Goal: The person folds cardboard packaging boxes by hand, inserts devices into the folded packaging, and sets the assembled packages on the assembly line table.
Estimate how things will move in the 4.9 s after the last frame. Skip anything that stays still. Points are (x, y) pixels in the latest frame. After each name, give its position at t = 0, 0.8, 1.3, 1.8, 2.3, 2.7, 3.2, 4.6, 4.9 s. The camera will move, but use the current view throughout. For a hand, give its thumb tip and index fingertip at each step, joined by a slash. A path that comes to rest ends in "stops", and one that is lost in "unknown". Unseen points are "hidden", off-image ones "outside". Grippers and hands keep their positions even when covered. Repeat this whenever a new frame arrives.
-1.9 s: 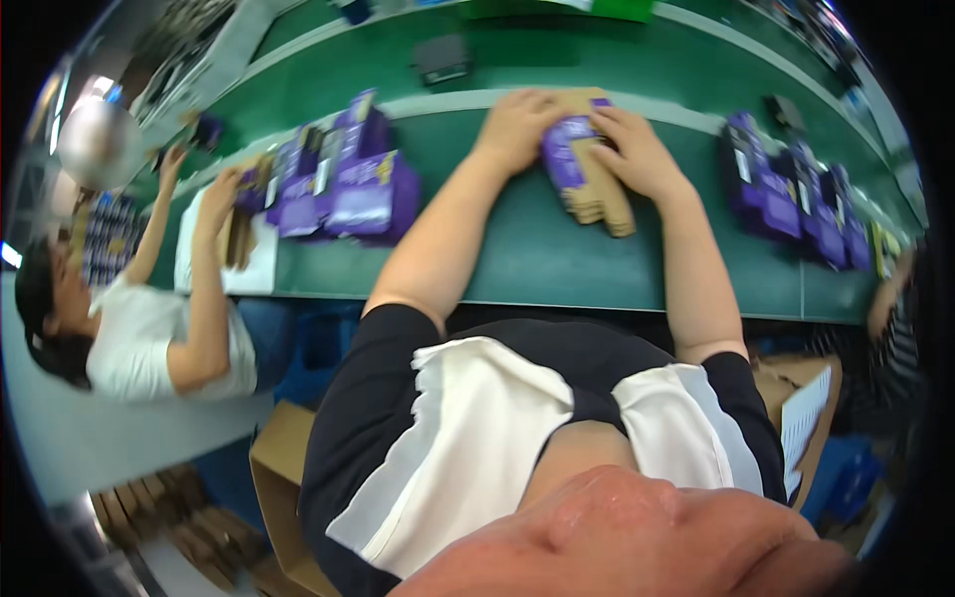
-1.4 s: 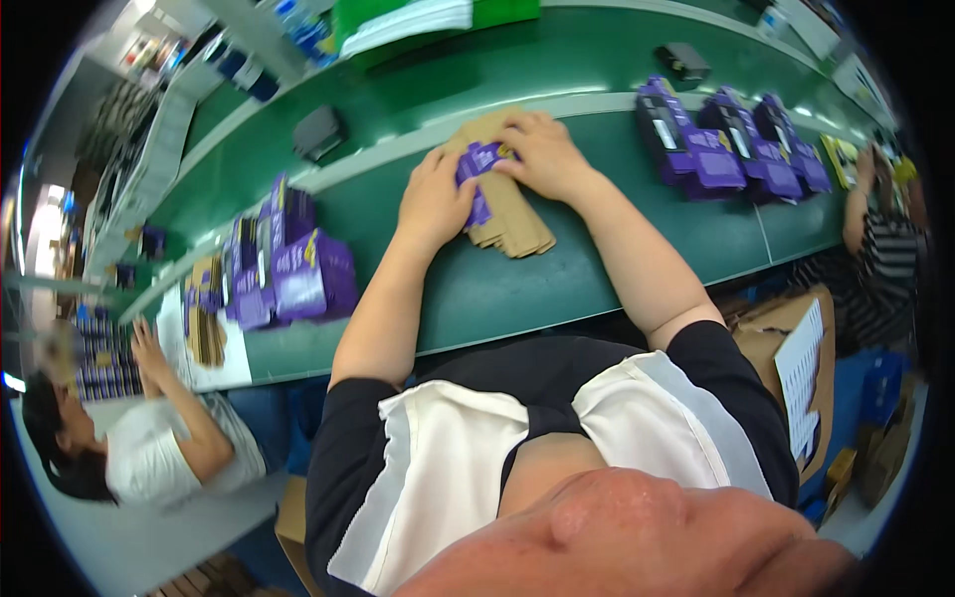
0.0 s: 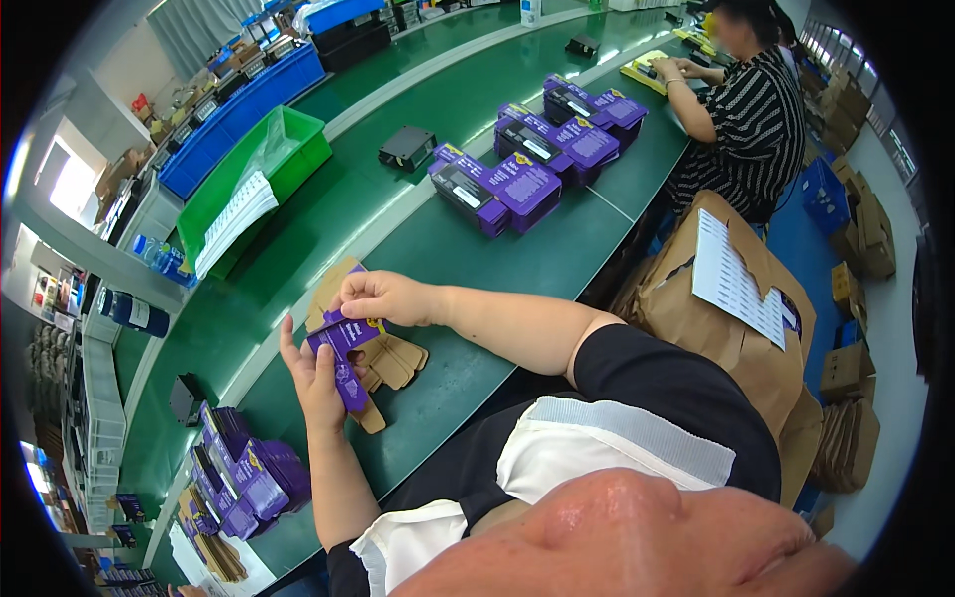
purple cardboard box: (346, 340) (268, 404) (266, 404) (273, 390) (279, 392) (210, 333) (184, 395) stops
left hand: (321, 344)/(291, 320) (325, 343)/(317, 320) (335, 347)/(322, 332) (343, 352)/(323, 328) (339, 341)/(309, 317) (242, 312)/(218, 327) (269, 330)/(246, 329) (314, 354)/(290, 334) (326, 360)/(291, 324)
right hand: (343, 314)/(337, 313) (352, 311)/(335, 316) (350, 330)/(329, 316) (347, 315)/(335, 303) (354, 265)/(347, 290) (354, 274)/(349, 262) (351, 320)/(338, 295) (341, 308)/(336, 310) (346, 295)/(331, 296)

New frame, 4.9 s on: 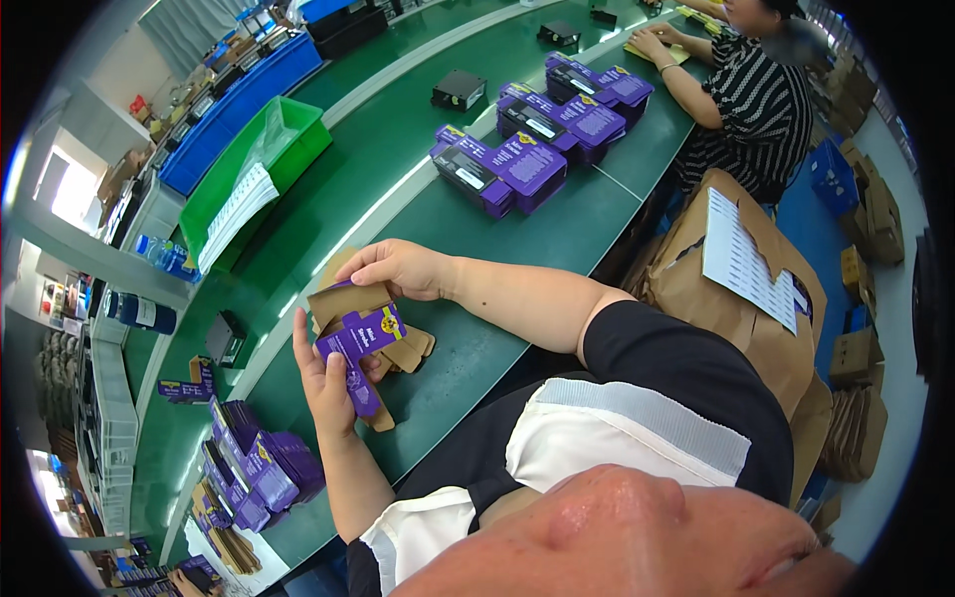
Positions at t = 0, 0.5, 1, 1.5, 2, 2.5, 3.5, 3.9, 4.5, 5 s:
purple cardboard box: (355, 331) (373, 329) (385, 326) (387, 329) (322, 369) (307, 384) (260, 401) (275, 390) (294, 369) (341, 345)
left hand: (335, 346)/(299, 310) (339, 346)/(304, 309) (347, 344)/(315, 310) (356, 344)/(350, 332) (369, 343)/(353, 326) (363, 338)/(345, 312) (309, 338)/(312, 328) (341, 336)/(325, 324) (362, 345)/(336, 325) (360, 335)/(345, 303)
right hand: (354, 280)/(338, 281) (355, 292)/(343, 288) (355, 309)/(349, 292) (365, 324)/(356, 304) (369, 297)/(360, 296) (373, 307)/(364, 315) (368, 316)/(337, 290) (363, 320)/(344, 309) (365, 319)/(350, 308) (355, 266)/(346, 279)

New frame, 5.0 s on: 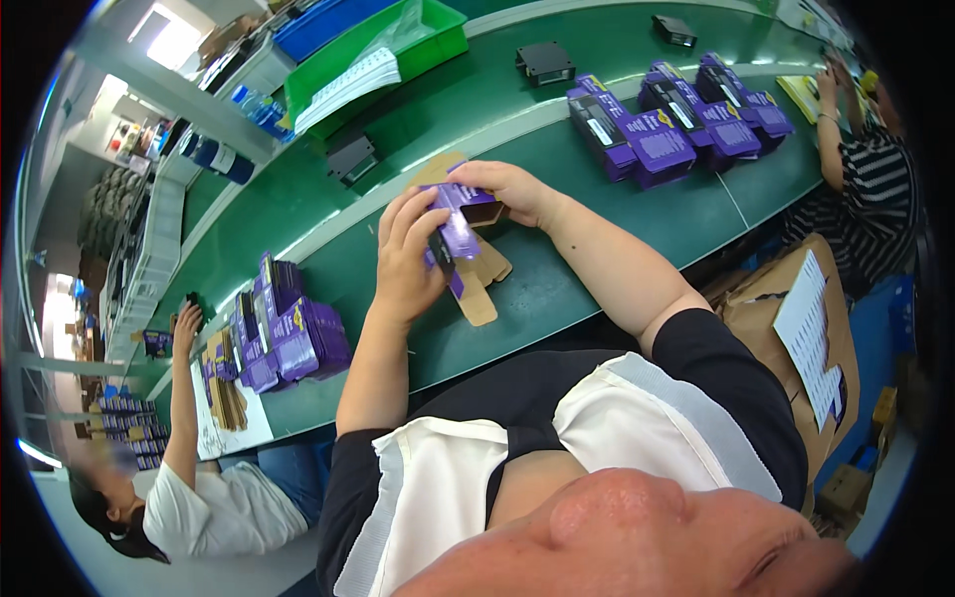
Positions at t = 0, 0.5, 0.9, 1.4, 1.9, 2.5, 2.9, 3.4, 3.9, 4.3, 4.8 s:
purple cardboard box: (464, 227) (392, 141) (263, 231) (263, 231) (263, 231) (263, 231) (263, 231) (263, 231) hidden hidden hidden
purple cardboard box: hidden hidden hidden (391, 232) (387, 231) (410, 245) (403, 245) (396, 229) (401, 235) (409, 243) (406, 244)
left hand: (440, 239)/(439, 202) (397, 147)/(370, 136) (366, 179)/(333, 170) (409, 220)/(385, 186) (410, 226)/(384, 195) (431, 241)/(395, 189) (407, 225)/(408, 210) (390, 224)/(387, 204) (395, 227)/(395, 210) (426, 231)/(418, 213) (427, 232)/(419, 215)
right hand: (458, 171)/(444, 181) (454, 194)/(444, 167) (451, 209)/(444, 181) (451, 220)/(443, 183) (450, 198)/(438, 176) (458, 194)/(447, 193) (450, 209)/(431, 206) (445, 223)/(443, 174) (454, 230)/(438, 186) (448, 219)/(436, 199) (447, 213)/(432, 198)

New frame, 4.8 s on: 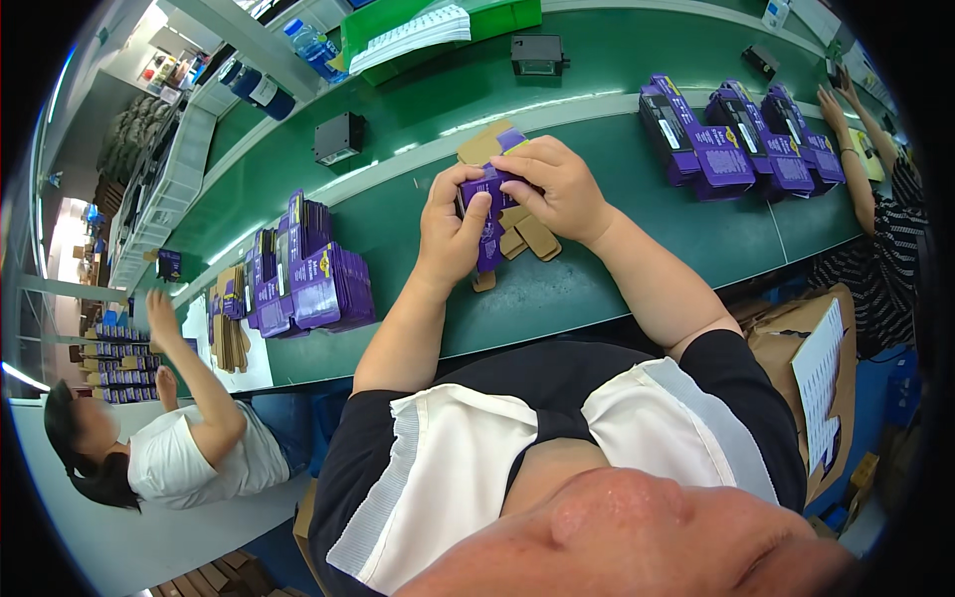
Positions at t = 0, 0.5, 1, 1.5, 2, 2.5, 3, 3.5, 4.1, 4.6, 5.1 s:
purple cardboard box: (485, 200) (482, 197) (483, 197) (494, 190) (447, 86) (427, 93) stops
white barcode label sheet: (818, 381) (818, 381) (818, 381) (818, 381) (818, 381) (822, 398) (821, 373) (784, 347) (742, 146) (617, 31) outside
left hand: (483, 195)/(477, 176) (479, 188)/(473, 171) (480, 192)/(473, 174) (489, 207)/(480, 181) (442, 83)/(464, 82) (519, 56)/(481, 45) (790, 247)/(773, 273) (791, 248)/(787, 240) (685, 41)/outside (491, 24)/(476, 4) (414, 37)/(412, 31)
right hand: (510, 178)/(499, 160) (510, 184)/(503, 173) (511, 186)/(509, 179) (507, 188)/(505, 162) (548, 212)/(555, 177) (797, 383)/(810, 361) (797, 409)/(813, 394) (757, 406)/(767, 388) (717, 326)/(722, 304) (660, 27)/(666, 11) outside

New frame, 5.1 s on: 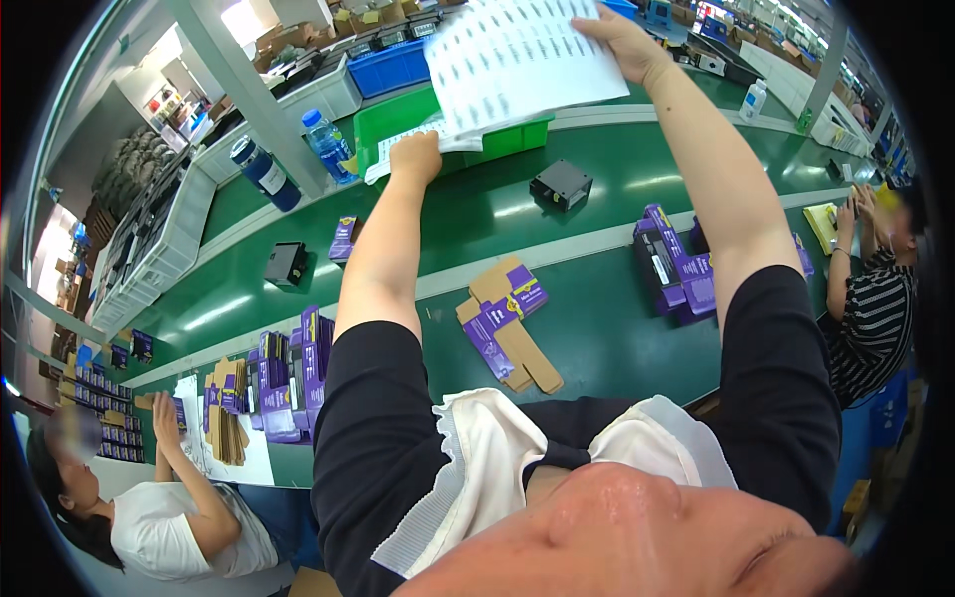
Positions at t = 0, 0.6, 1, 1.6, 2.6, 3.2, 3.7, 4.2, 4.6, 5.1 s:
purple cardboard box: hidden hidden hidden hidden (497, 306) (494, 318) (495, 333) (505, 343) (492, 343) (489, 329)
white barcode label sheet: (522, 60) (499, 127) (485, 136) (499, 149) stops
bundle of white label sheets: (410, 148) (411, 93) (422, 133) (430, 148) stops
left hand: (430, 149)/(428, 142) (396, 100)/(388, 108) (444, 138)/(436, 130) (424, 95)/(414, 88) (482, 309)/(456, 276) (489, 332)/(448, 274) (476, 323)/(450, 283) (488, 338)/(463, 280) (469, 320)/(469, 295) (446, 310)/(450, 293)
right hand: (569, 32)/(557, 12) (532, 110)/(534, 104) (504, 126)/(505, 128) (551, 218)/(546, 206) (512, 300)/(515, 270) (517, 305)/(532, 266) (526, 295)/(521, 284) (525, 302)/(513, 297) (515, 322)/(497, 301) (501, 332)/(499, 290)

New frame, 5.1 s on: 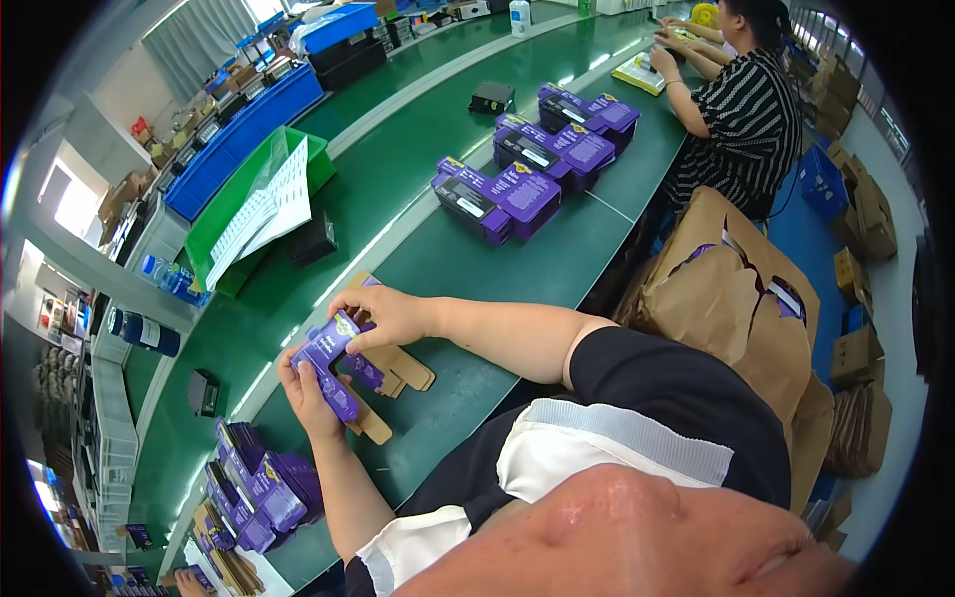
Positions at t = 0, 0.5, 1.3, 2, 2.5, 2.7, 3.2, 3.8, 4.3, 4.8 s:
purple cardboard box: (333, 355) (341, 375) (336, 369) (346, 364) (350, 339) (274, 340) (275, 295) (251, 324) stops
left hand: (303, 362)/(300, 346) (335, 365)/(318, 350) (338, 359)/(320, 344) (313, 359)/(313, 333) (359, 362)/(316, 329) (300, 339)/(268, 338) (279, 308)/(255, 298) (308, 349)/(288, 339) (323, 353)/(315, 330) (324, 354)/(305, 339)
right hand: (353, 352)/(331, 318) (347, 346)/(333, 339) (351, 337)/(341, 327) (358, 319)/(358, 319) (351, 284)/(361, 309) (355, 283)/(354, 287) (365, 340)/(349, 320) (355, 331)/(343, 306) (353, 344)/(341, 320) (345, 323)/(329, 293)

